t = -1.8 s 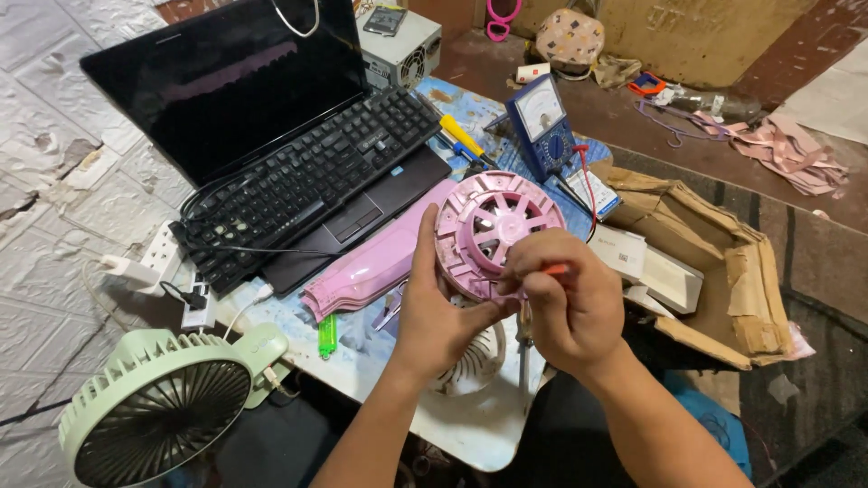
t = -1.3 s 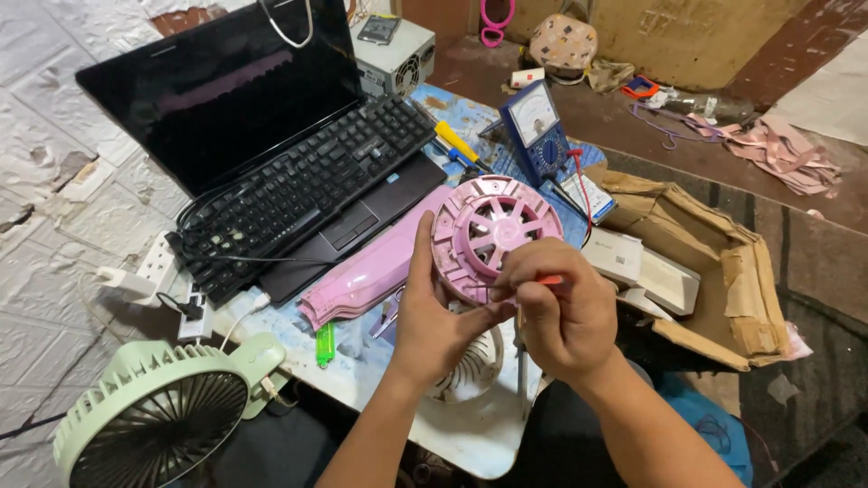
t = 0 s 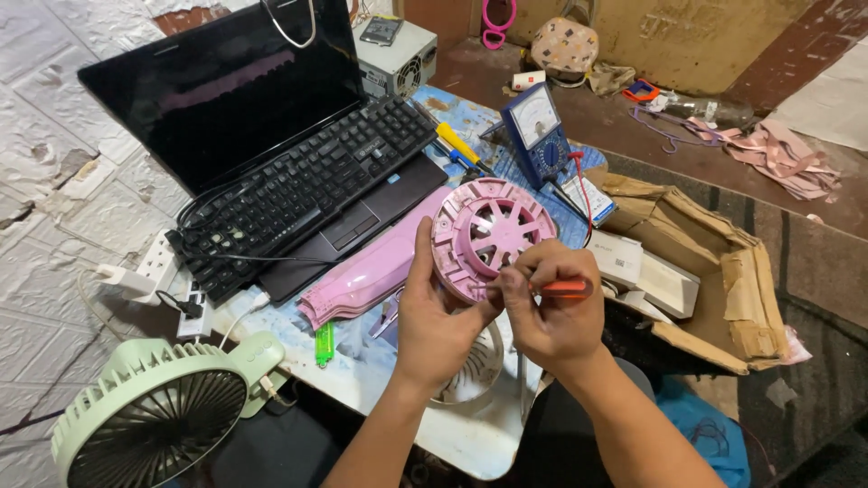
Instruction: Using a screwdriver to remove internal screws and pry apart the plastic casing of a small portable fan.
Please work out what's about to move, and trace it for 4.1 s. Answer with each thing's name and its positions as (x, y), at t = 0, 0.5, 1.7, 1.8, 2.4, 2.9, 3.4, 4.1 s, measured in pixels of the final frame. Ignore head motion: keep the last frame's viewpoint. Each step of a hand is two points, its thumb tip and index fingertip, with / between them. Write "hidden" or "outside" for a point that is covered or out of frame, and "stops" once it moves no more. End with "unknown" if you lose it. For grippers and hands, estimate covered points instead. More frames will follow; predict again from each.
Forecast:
pink and white portable fan: (494, 240) (494, 234) (484, 230) (486, 228) (496, 243) (497, 247) (496, 253) (491, 266)
small red-handled screwdriver: (545, 287) (544, 276) (570, 227) (570, 237) (595, 240) (597, 250) (595, 254) (579, 263)
left hand: (513, 299)/(429, 228) (515, 297)/(430, 223) (502, 278)/(417, 213) (497, 285)/(415, 214) (481, 298)/(425, 229) (513, 301)/(451, 224) (522, 287)/(475, 231) (501, 297)/(454, 242)
right hand: (506, 270)/(539, 292) (507, 261)/(536, 272) (560, 223)/(550, 220) (552, 221)/(560, 224) (554, 232)/(591, 229) (550, 241)/(593, 236) (538, 254)/(588, 239) (558, 254)/(541, 236)

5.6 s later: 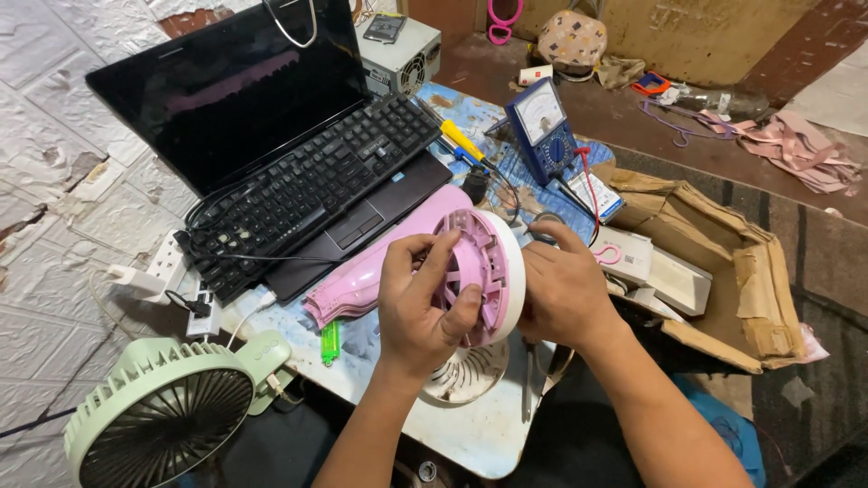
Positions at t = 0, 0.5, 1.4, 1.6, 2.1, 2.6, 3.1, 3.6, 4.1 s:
pink and white portable fan: (481, 277) (493, 269) (487, 261) (487, 262) (499, 263) (513, 265) (518, 254) (514, 251) (504, 241)
left hand: (478, 288)/(455, 229) (481, 279)/(454, 218) (504, 325)/(471, 223) (503, 321)/(472, 221) (546, 337)/(484, 227) (548, 355)/(474, 226) (519, 335)/(464, 231) (490, 310)/(464, 242) (481, 303)/(456, 238)
right hand: (517, 286)/(514, 279) (500, 286)/(512, 274) (504, 282)/(492, 273) (500, 285)/(484, 261) (503, 298)/(492, 240) (526, 321)/(516, 281) (537, 333)/(526, 298) (517, 306)/(506, 274) (503, 289)/(493, 265)

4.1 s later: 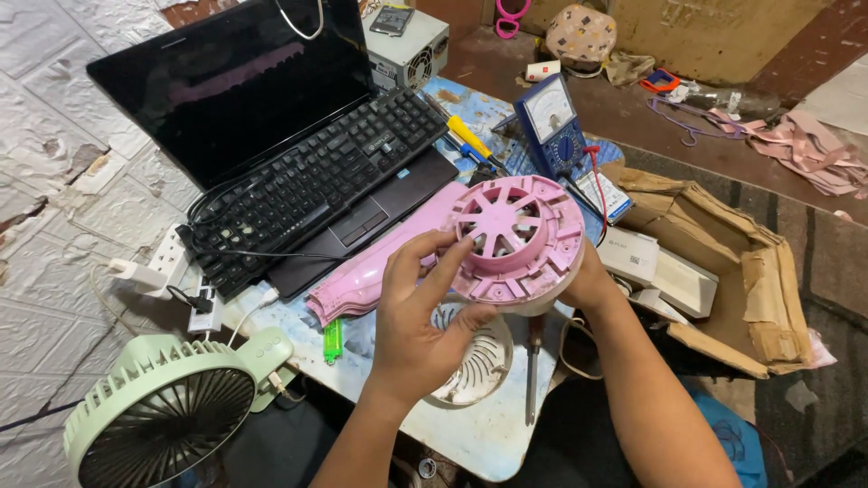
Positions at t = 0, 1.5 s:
pink and white portable fan: (517, 243) (440, 292)
left hand: (494, 306)/(469, 240) (399, 275)/(407, 248)
right hand: (513, 291)/(502, 266) (495, 268)/(471, 268)

